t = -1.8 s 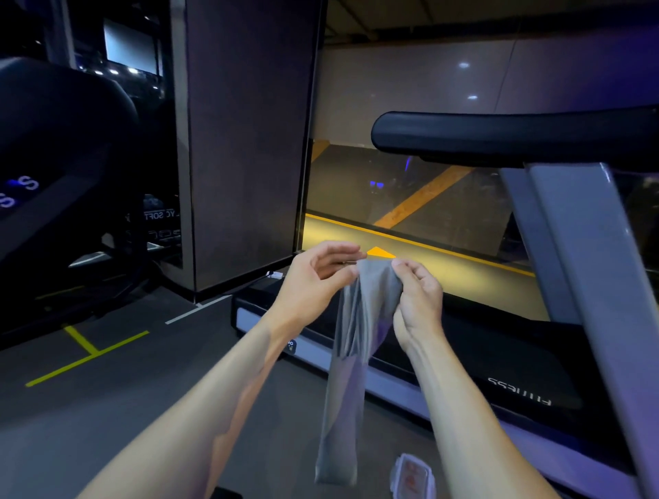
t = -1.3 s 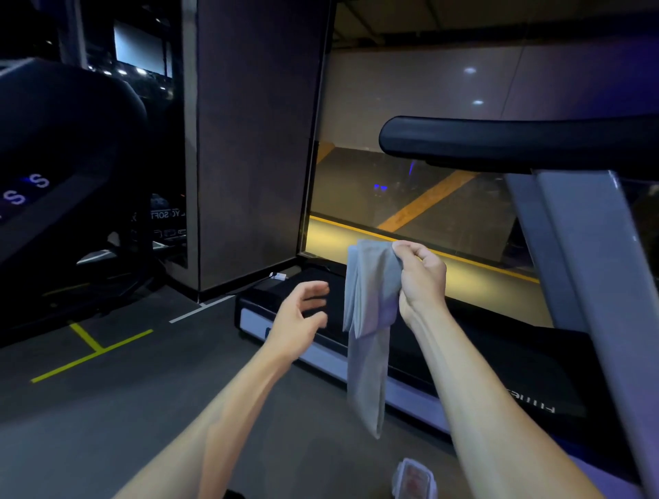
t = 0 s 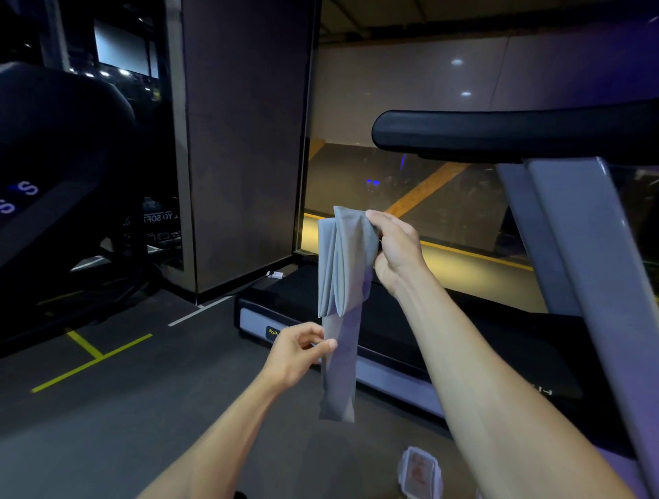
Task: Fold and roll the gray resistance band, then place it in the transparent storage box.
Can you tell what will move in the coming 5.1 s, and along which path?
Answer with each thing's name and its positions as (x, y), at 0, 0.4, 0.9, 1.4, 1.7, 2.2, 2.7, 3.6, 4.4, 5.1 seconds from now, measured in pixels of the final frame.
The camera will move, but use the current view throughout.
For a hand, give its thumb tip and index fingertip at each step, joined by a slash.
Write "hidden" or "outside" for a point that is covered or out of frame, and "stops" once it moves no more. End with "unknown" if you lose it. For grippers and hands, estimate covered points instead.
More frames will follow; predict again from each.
gray resistance band: (344, 298) (348, 304) (357, 307) (355, 305) (356, 329) (339, 397) (317, 426) (319, 464) (318, 461) (312, 447)
left hand: (335, 345)/(327, 347) (341, 340)/(324, 316) (345, 341)/(333, 351) (340, 346)/(334, 352) (341, 374)/(340, 373) (316, 349)/(317, 345) (292, 418)/(296, 412) (306, 483)/(315, 471) (300, 433)/(298, 447) (298, 415)/(295, 423)
right hand: (367, 214)/(365, 217) (365, 217)/(364, 219) (387, 218)/(384, 219) (392, 221)/(389, 222) (385, 237)/(384, 238) (348, 349)/(344, 350) (329, 389)/(327, 387) (329, 448)/(328, 449) (327, 438)/(327, 437) (325, 426)/(326, 424)

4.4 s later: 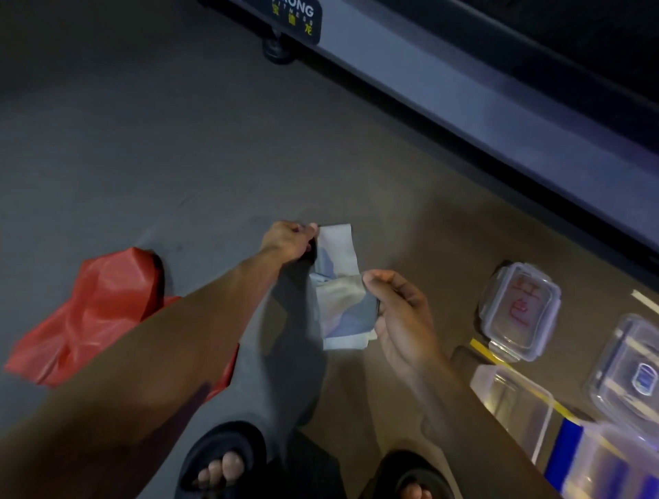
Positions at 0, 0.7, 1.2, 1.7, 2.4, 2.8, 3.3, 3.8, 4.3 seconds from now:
gray resistance band: (341, 291) (332, 272) (321, 298) (324, 310) (328, 268) (330, 268) (325, 277) (324, 345) hidden
left hand: (315, 222)/(311, 243) (311, 188)/(307, 202) (311, 284)/(321, 288) (315, 310)/(319, 307) (294, 313)/(301, 302) (315, 327)/(318, 301) (298, 299)/(291, 257) (316, 301)/(318, 287) unknown
right hand: (365, 280)/(365, 278) (365, 263)/(368, 265) (344, 319)/(342, 321) (344, 349)/(344, 353) (350, 237)/(353, 238) (358, 241)/(354, 246) (356, 258)/(354, 260) (397, 284)/(391, 290) unknown

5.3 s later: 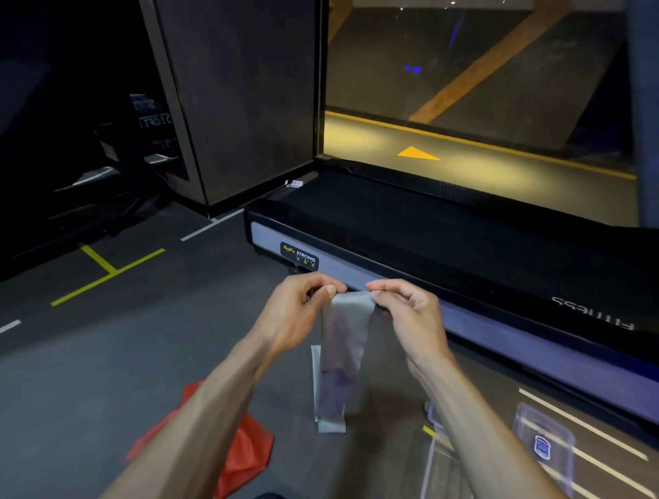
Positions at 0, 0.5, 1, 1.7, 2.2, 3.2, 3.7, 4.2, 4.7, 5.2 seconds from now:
gray resistance band: (339, 360) (342, 361) (338, 367) (340, 369) (344, 369) (343, 392) (345, 402) (347, 396) (335, 415) (336, 413)
left hand: (332, 286)/(343, 291) (341, 293)/(343, 294) (343, 302)/(344, 301) (342, 306)/(345, 299) (342, 301)/(349, 302) (343, 327)/(349, 329) (344, 332)/(349, 325) (343, 329)/(351, 324) (338, 341)/(340, 344) (339, 345)/(347, 330)
right hand: (374, 294)/(368, 288) (379, 293)/(372, 287) (364, 312)/(361, 297) (366, 310)/(364, 314) (367, 311)/(361, 299) (363, 336)/(366, 330) (364, 339)/(364, 344) (369, 333)/(366, 345) (355, 345)/(359, 352) (357, 344)/(354, 355)

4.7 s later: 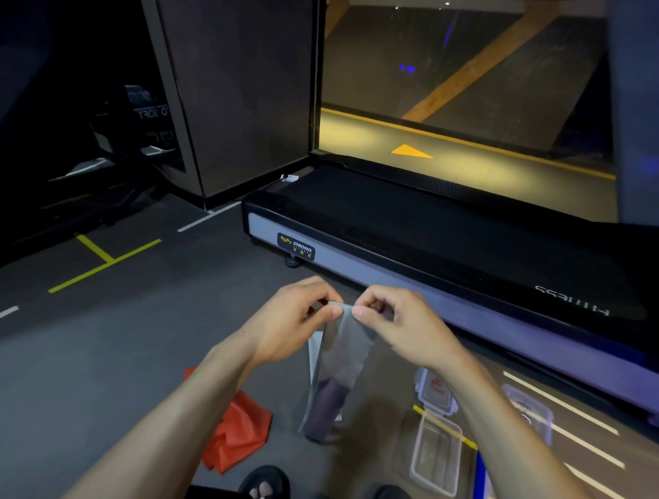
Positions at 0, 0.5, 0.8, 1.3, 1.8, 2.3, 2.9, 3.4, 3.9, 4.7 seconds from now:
gray resistance band: (336, 370) (336, 370) (343, 367) (335, 370) (335, 365) (339, 362) (333, 366) (334, 358) (336, 365) (342, 356)
left hand: (339, 307)/(341, 310) (340, 310)/(346, 299) (342, 323)/(347, 298) (338, 316)/(345, 313) (344, 306)/(342, 313) (339, 318)/(350, 284) (339, 313)/(344, 307) (333, 315)/(343, 293) (335, 321)/(346, 311) (337, 315)/(344, 315)

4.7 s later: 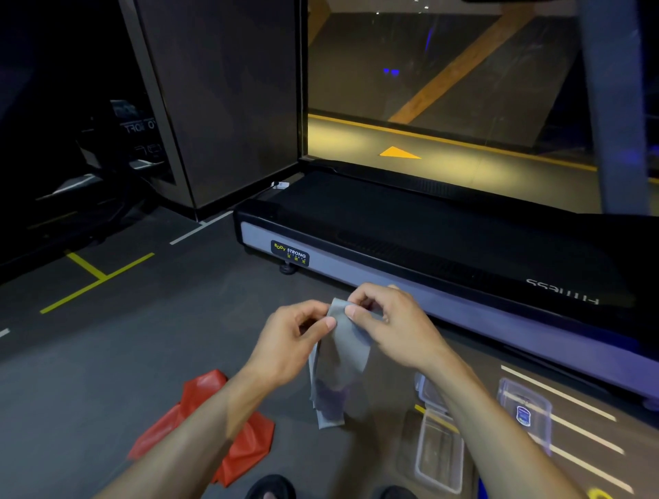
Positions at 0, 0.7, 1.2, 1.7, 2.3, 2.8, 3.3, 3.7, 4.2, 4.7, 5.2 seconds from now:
gray resistance band: (340, 360) (340, 364) (344, 356) (346, 362) (342, 372) (345, 368) (343, 342) (340, 347) (345, 349) stops
left hand: (333, 320)/(340, 320) (339, 318)/(346, 306) (341, 319)/(346, 329) (341, 312)/(341, 324) (338, 318)/(347, 310) (346, 323)/(354, 317) (342, 295)/(354, 305) (340, 297)/(352, 310) (341, 304)/(351, 287) (342, 302)/(357, 305) (343, 304)/(352, 321)
right hand: (346, 307)/(350, 313) (340, 320)/(346, 312) (352, 301)/(356, 300) (355, 296)/(381, 319) (345, 312)/(351, 311) (348, 307)/(360, 300) (349, 277)/(356, 267) (350, 276)/(354, 286) (357, 283)/(357, 290) (344, 301)/(350, 295) (352, 289)/(354, 279)

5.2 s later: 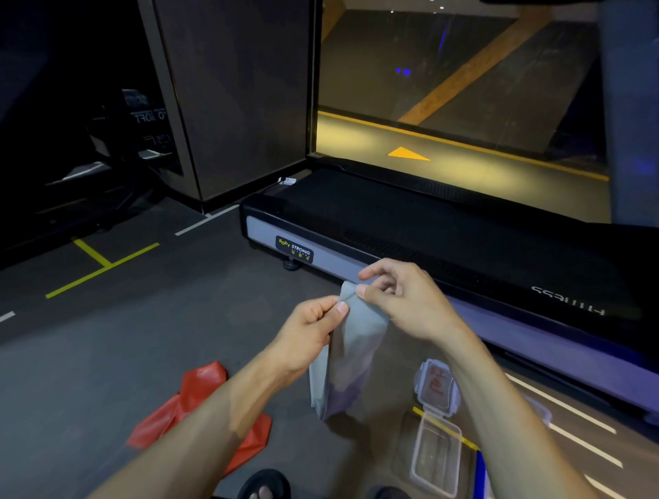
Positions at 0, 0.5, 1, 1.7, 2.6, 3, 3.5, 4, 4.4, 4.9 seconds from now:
left hand: (348, 303)/(356, 320) (346, 305)/(356, 296) (342, 302)/(355, 317) (348, 307)/(356, 319) (350, 308)/(352, 304) (350, 316)/(354, 309) (346, 314)/(353, 325) (346, 312)/(356, 296) (347, 307)/(357, 305) (344, 318)/(352, 296)
right hand: (358, 288)/(360, 278) (366, 287)/(361, 296) (344, 301)/(358, 299) (360, 288)/(364, 292) (348, 320)/(360, 310) (356, 298)/(366, 299) (361, 294)/(367, 310) (362, 293)/(388, 319) (354, 306)/(358, 304) (359, 294)/(359, 309)

